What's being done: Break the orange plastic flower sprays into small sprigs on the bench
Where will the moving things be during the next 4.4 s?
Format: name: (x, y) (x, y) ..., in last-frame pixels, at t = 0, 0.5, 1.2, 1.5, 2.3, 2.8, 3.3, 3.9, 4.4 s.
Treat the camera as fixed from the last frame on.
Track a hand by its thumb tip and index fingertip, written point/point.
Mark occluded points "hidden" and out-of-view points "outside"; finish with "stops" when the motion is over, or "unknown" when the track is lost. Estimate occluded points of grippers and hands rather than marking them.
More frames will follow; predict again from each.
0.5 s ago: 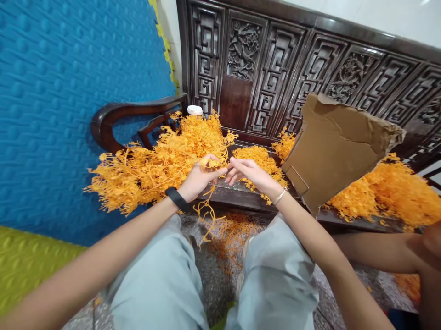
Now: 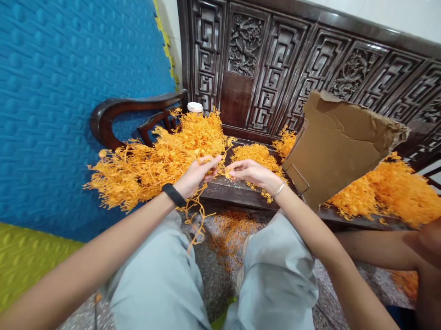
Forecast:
orange plastic flower spray: (210, 176) (210, 178) (216, 178) (204, 178) (209, 179) (212, 179) (221, 174) (227, 175) (224, 189)
left hand: (225, 156)/(216, 168) (226, 160)/(219, 168) (231, 159)/(224, 168) (228, 168)/(213, 177) (224, 176)/(216, 182) (226, 180)/(221, 178) (233, 167)/(230, 170) (243, 168)/(240, 171) (235, 194)/(228, 197)
right hand: (229, 175)/(227, 170) (234, 160)/(233, 158) unknown

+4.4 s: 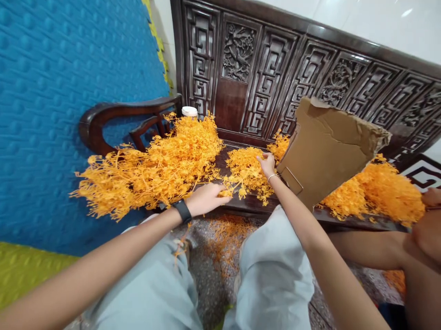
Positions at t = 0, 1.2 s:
orange plastic flower spray: (219, 193) (208, 182)
left hand: (231, 199)/(223, 201) (219, 187)/(207, 191)
right hand: (258, 157)/(262, 156) (240, 167)/(243, 164)

